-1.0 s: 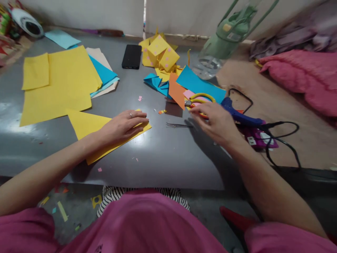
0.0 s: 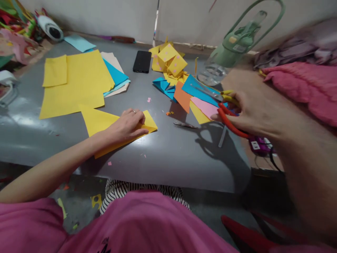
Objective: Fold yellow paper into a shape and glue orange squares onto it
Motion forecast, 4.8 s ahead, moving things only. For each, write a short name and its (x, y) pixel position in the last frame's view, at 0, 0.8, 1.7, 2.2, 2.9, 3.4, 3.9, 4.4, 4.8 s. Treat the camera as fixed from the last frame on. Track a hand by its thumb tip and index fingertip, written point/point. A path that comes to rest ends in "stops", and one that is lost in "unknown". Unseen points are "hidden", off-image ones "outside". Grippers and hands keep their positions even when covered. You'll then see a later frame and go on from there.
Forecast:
yellow paper folded into a triangle: (108, 129) (119, 125) (118, 125) (122, 120) stops
scissors with red and yellow handles: (224, 104) (180, 144) (174, 145) (172, 130) (166, 134) (167, 134) (168, 132) (167, 134) (163, 135)
left hand: (147, 130)/(141, 126) (153, 132)/(161, 128) (152, 133)/(162, 129) (136, 117)/(145, 114) (132, 121)/(142, 115) stops
right hand: (206, 116)/(221, 109) (179, 152)/(182, 141) (173, 154)/(180, 144) (173, 138)/(171, 124) (175, 140)/(166, 129) (175, 140)/(167, 130) (172, 142)/(166, 129) (169, 144)/(168, 134) (166, 143)/(166, 134)

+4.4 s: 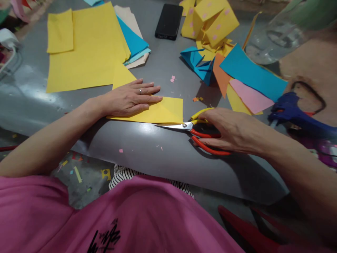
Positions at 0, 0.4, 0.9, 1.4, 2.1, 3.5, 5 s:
yellow paper folded into a triangle: (137, 105) (137, 104) (143, 102) (149, 101) (149, 100) (147, 98) (152, 97)
scissors with red and yellow handles: (192, 126) (186, 127) (178, 125) (191, 117) (184, 120) (160, 119) (266, 77)
right hand: (194, 138)/(193, 126) (189, 138)/(189, 126) (183, 136)/(183, 123) (194, 126)/(193, 111) (190, 129)/(193, 117) (168, 130)/(170, 115) (251, 76)/(267, 77)

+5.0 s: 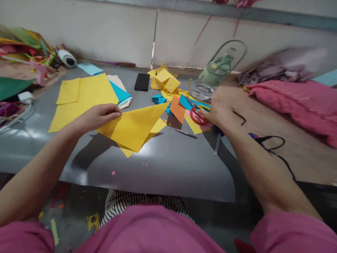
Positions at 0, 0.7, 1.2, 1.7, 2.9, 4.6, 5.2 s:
yellow paper folded into a triangle: (134, 126) (206, 73) (169, 159) (162, 121) (141, 113) (151, 109) (156, 125)
rectangular yellow paper strip: (147, 134) (142, 134) (147, 101) (169, 100) stops
left hand: (122, 115)/(119, 119) (140, 129)/(135, 121) (141, 100)/(139, 100) unknown
right hand: (194, 109)/(203, 109) (193, 100)/(193, 104) (184, 155)/(180, 155) (176, 127)/(175, 128) (158, 135)/(151, 132) (174, 121)/(173, 123) (167, 128)/(172, 129)

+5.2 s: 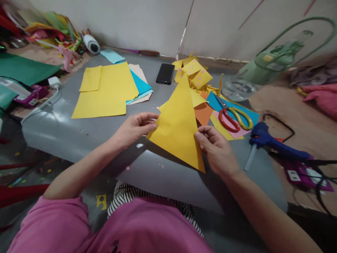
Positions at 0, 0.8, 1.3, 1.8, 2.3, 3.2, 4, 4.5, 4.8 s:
yellow paper folded into a triangle: (180, 126) (197, 104) (172, 141) (173, 139) (174, 140) (173, 135) (166, 129) (169, 143) (171, 145)
left hand: (158, 124)/(161, 117) (145, 112)/(148, 107) (162, 156)/(161, 157) (162, 150)/(158, 154) (164, 150)/(158, 153) (159, 142)/(166, 142) (158, 140)/(158, 142) (154, 157)/(159, 153) (156, 160)/(163, 157)
right hand: (193, 132)/(197, 132) (202, 129)/(203, 128) (182, 160)/(174, 162) (180, 154)/(182, 158) (180, 156)/(183, 158) (189, 167)/(196, 147) (163, 157)/(164, 150) (202, 163)/(194, 160) (190, 169)/(190, 163)

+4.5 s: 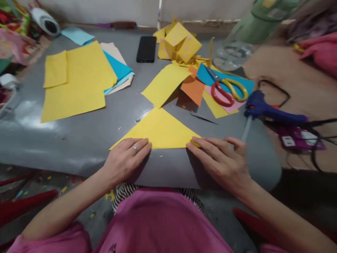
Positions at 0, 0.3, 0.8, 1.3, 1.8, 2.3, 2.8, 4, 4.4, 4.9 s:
yellow paper folded into a triangle: (161, 131) (163, 133) (160, 139) (164, 125) (163, 125) (161, 125) (161, 122) (163, 126) stops
left hand: (145, 149)/(151, 144) (149, 152)/(156, 148) (148, 158)/(155, 154) (156, 140)/(152, 144) (146, 137)/(140, 140) (128, 135)/(122, 140) (152, 152)/(166, 140) (180, 173)/(173, 142) (180, 170)/(170, 141) (155, 166)/(137, 138)
right hand: (198, 147)/(189, 145) (186, 155)/(185, 149) (180, 157)/(174, 156) (175, 139)/(178, 141) (176, 137)/(178, 140) (179, 137)/(186, 140) (178, 137)/(186, 140) (207, 139)/(209, 134) (170, 159)/(171, 142) (169, 158)/(166, 137)

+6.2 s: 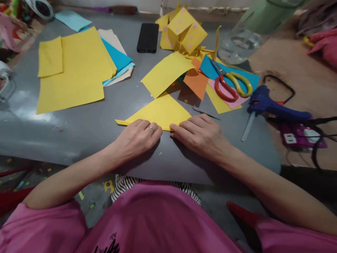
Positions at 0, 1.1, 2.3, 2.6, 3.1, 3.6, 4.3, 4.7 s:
left hand: (152, 130)/(152, 134) (141, 119)/(136, 121) (159, 139)/(165, 124) (163, 142)/(164, 125) (164, 144)/(160, 127) (145, 145)/(131, 120) (143, 145)/(130, 121) (143, 144)/(138, 122)
right hand: (174, 132)/(174, 130) (177, 123)/(186, 126) (174, 121)/(185, 124) (193, 122)/(205, 128) (156, 153)/(159, 127) (156, 150)/(159, 125) (196, 139)/(206, 113) (147, 155)/(152, 125)

